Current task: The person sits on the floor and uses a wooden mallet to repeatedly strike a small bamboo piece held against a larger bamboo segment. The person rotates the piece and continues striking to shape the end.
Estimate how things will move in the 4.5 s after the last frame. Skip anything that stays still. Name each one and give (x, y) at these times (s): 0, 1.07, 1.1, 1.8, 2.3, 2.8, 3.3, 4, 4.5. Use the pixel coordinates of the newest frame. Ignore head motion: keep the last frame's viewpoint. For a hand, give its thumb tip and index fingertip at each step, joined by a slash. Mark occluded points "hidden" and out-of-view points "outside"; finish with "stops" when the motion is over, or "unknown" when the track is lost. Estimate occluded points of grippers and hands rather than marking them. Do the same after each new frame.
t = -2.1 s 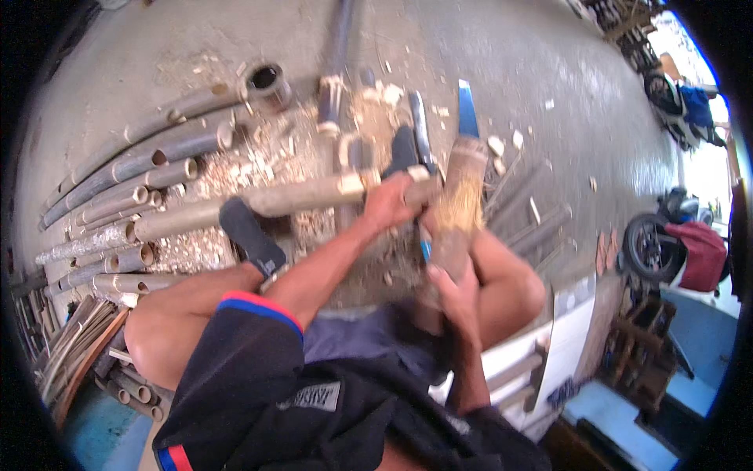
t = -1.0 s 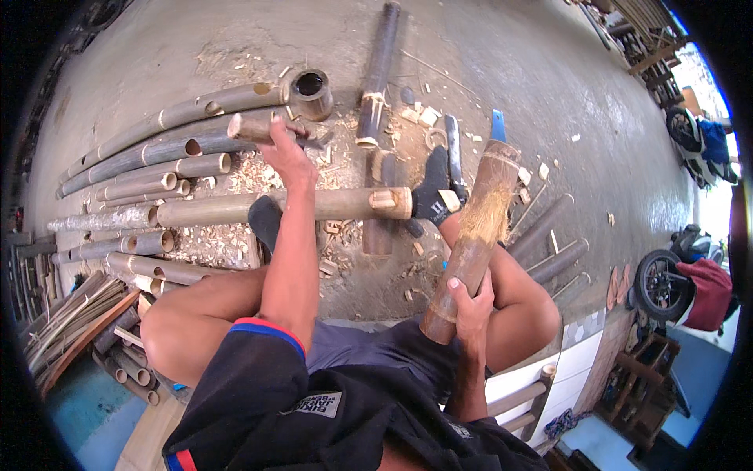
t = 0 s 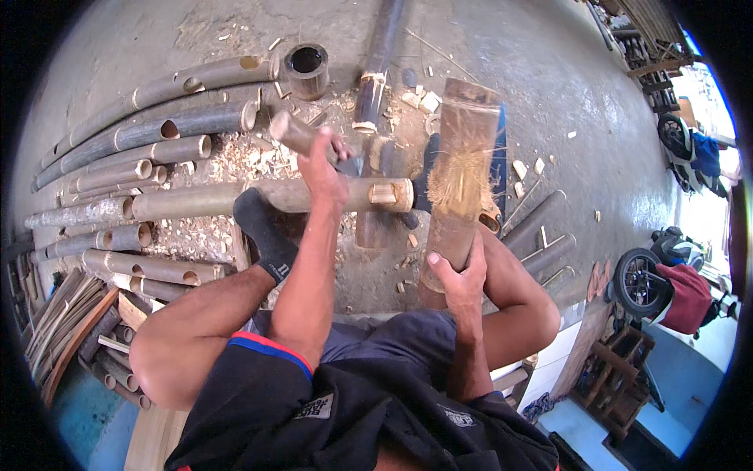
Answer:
thick bamboo mallet with frayed middle: (458, 194) (252, 127) (227, 113) (268, 143) (199, 104) (418, 128) (493, 214) (495, 192) (452, 211)
chisel with wooden handle: (315, 145) (334, 189) (337, 188) (335, 185) (333, 182) (432, 203) (262, 95) (258, 52) (326, 183)
left hand: (324, 130)/(324, 136) (350, 182)/(350, 183) (349, 182)/(350, 183) (354, 172)/(353, 176) (352, 174)/(352, 174) (453, 217)/(450, 199) (274, 73)/(281, 81) (262, 33)/(263, 42) (335, 168)/(336, 173)
right hand: (433, 256)/(462, 221) (362, 202)/(350, 118) (340, 198)/(333, 95) (333, 179)/(305, 103) (283, 163)/(273, 70) (442, 216)/(470, 139) (472, 268)/(496, 235) (456, 252)/(478, 220) (426, 278)/(458, 234)

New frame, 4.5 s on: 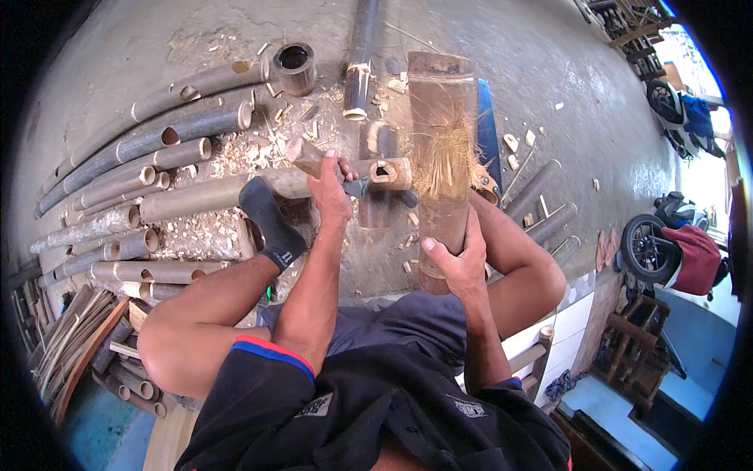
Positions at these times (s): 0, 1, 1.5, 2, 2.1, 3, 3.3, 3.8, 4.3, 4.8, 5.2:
thick bamboo mallet with frayed middle: (445, 174) (278, 103) (317, 170) (323, 165) (267, 137) (373, 141) (581, 177) (493, 190) (534, 182) (528, 231) (547, 234)
chisel with wooden handle: (324, 166) (332, 172) (347, 189) (348, 186) (335, 182) (386, 194) (454, 195) (248, 53) (300, 41) (446, 192) (441, 185)
left hand: (330, 150)/(332, 157) (348, 165)/(349, 168) (348, 165)/(351, 173) (350, 171)/(351, 173) (351, 172)/(351, 174) (407, 188)/(399, 178) (466, 193)/(456, 178) (255, 35)/(257, 44) (329, 41)/(314, 42) (460, 199)/(452, 180) (459, 194)/(447, 177)
right hand: (427, 241)/(453, 197) (355, 181)/(339, 95) (354, 185)/(324, 120) (368, 186)/(339, 128) (335, 171)/(306, 103) (431, 201)/(434, 131) (525, 241)/(560, 205) (477, 235)/(488, 215) (499, 232)/(513, 211) (489, 279)/(506, 254) (500, 271)/(520, 245)

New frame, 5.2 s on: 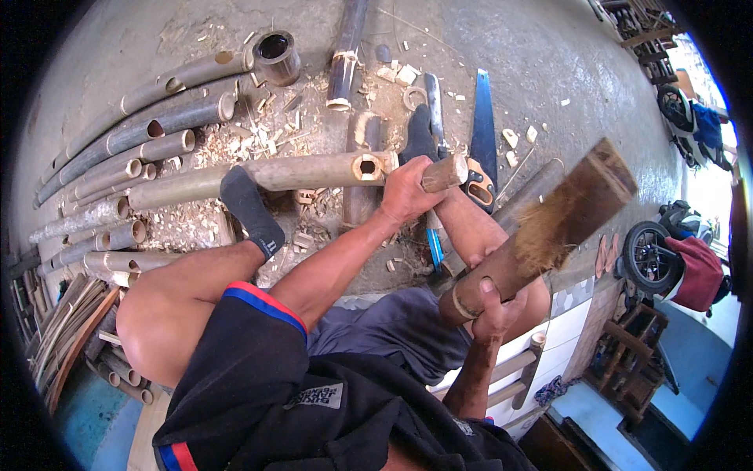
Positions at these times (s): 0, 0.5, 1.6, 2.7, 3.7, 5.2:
thick bamboo mallet with frayed middle: (539, 241) (582, 232) (466, 221) (498, 233) (453, 182) (548, 249)
chisel with wooden handle: (426, 180) (428, 186) (419, 185) (431, 222) (245, 36) (426, 183)
left hand: (445, 191)/(432, 172) (442, 195)/(431, 177) (436, 195)/(426, 180) (449, 231)/(450, 205) (251, 21)/(246, 29) (439, 194)/(428, 175)
right hand: (482, 280)/(509, 251) (526, 260)/(552, 244) (488, 253)/(512, 236) (480, 259)/(499, 238) (437, 217)/(462, 190) (460, 265)/(485, 246)

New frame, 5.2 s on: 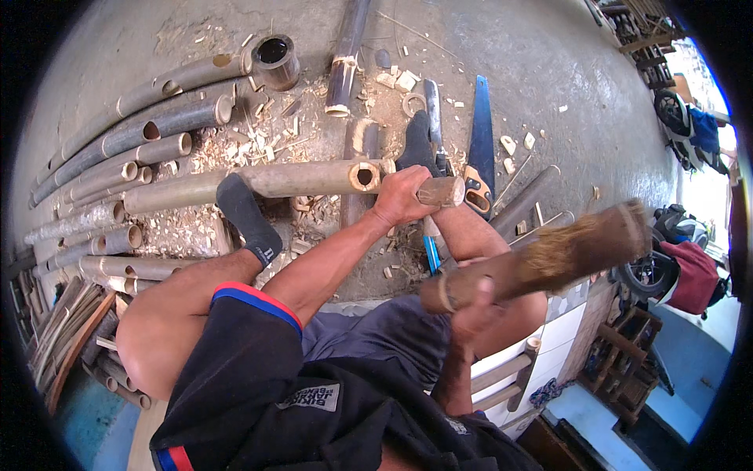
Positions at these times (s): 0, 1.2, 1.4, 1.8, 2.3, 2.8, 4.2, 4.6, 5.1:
thick bamboo mallet with frayed middle: (544, 259) (483, 228) (553, 241) (456, 213) (543, 239) (453, 224) (314, 147) (469, 141) (453, 153)
chisel with wooden handle: (424, 192) (409, 183) (417, 184) (408, 183) (414, 183) (406, 181) (336, 175) (289, 120) (312, 136)
left hand: (436, 204)/(425, 185) (422, 193)/(414, 177) (433, 194)/(422, 175) (424, 192)/(414, 174) (424, 189)/(414, 173) (419, 187)/(411, 170) (323, 152)/(320, 146) (313, 114)/(299, 108) (310, 150)/(312, 121)
right hand: (457, 275)/(481, 256) (457, 261)/(475, 245) (517, 271)/(510, 251) (434, 264)/(458, 245) (476, 257)/(488, 238) (445, 256)/(451, 241) (370, 178)/(357, 116) (471, 176)/(493, 145) (451, 185)/(471, 169)

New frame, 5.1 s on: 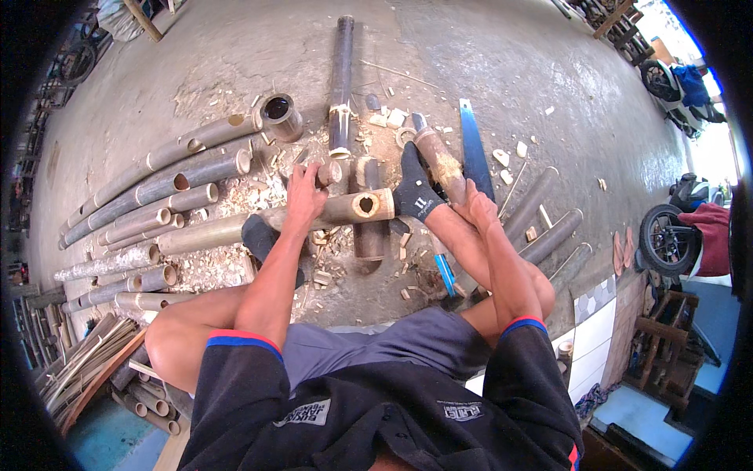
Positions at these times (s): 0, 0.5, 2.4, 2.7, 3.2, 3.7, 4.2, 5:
thick bamboo mallet with frayed middle: (448, 173) (454, 177) (452, 177) (452, 177) (452, 177) (452, 177) (452, 177) (518, 144)
chisel with wooden handle: (320, 177) (320, 195) (424, 264) (419, 258) (415, 254) (407, 254) (399, 199) (426, 202)
left hand: (320, 189)/(318, 164) (330, 207)/(316, 178) (337, 234)/(335, 198) (335, 229)/(335, 197) (333, 231)/(330, 199) (338, 234)/(329, 200) (417, 207)/(403, 201) (437, 210)/(424, 187)
right hand: (453, 204)/(470, 186) (457, 203)/(468, 190) (409, 265)/(417, 253) (403, 264)/(409, 254) (394, 261)/(405, 247) (389, 260)/(394, 258) (453, 163)/(449, 182) (505, 191)/(527, 166)

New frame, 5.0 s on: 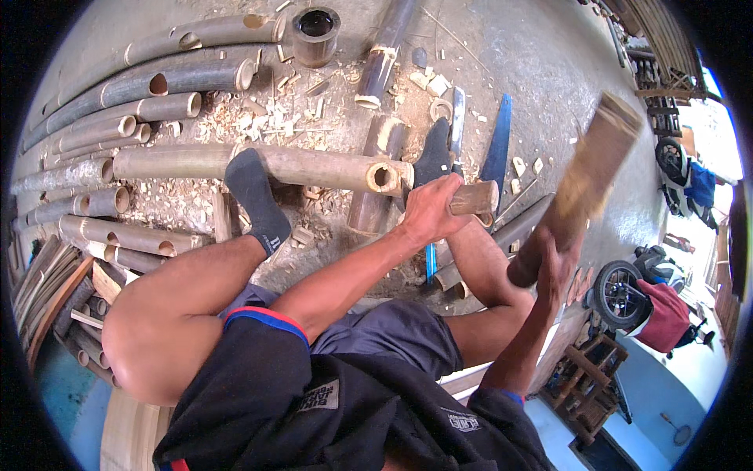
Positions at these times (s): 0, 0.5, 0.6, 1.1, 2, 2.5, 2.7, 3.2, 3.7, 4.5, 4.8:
thick bamboo mallet with frayed middle: (576, 198) (532, 249) (556, 253) (646, 248) (508, 224) (564, 251) (558, 274) (568, 291) (469, 253) (458, 257) (457, 261)
chisel with wooden handle: (456, 200) (449, 194) (446, 187) (448, 173) (446, 179) (444, 198) (460, 215) (436, 197) (431, 202) (424, 203) (424, 204)
left hand: (464, 213)/(461, 183) (463, 208)/(454, 181) (461, 202)/(450, 176) (465, 182)/(443, 152) (459, 190)/(442, 168) (459, 216)/(449, 191) (469, 230)/(459, 208) (448, 213)/(439, 193) (446, 213)/(437, 194) (436, 220)/(428, 203) (433, 218)/(426, 201)
right hand: (541, 228)/(565, 212) (493, 299)/(524, 277) (503, 303)/(542, 276) (547, 255)/(580, 235) (505, 250)/(529, 224) (528, 290)/(545, 255) (522, 310)/(534, 284) (504, 314)/(517, 285) (457, 282)/(481, 261) (440, 286)/(462, 264) (446, 290)/(457, 270)

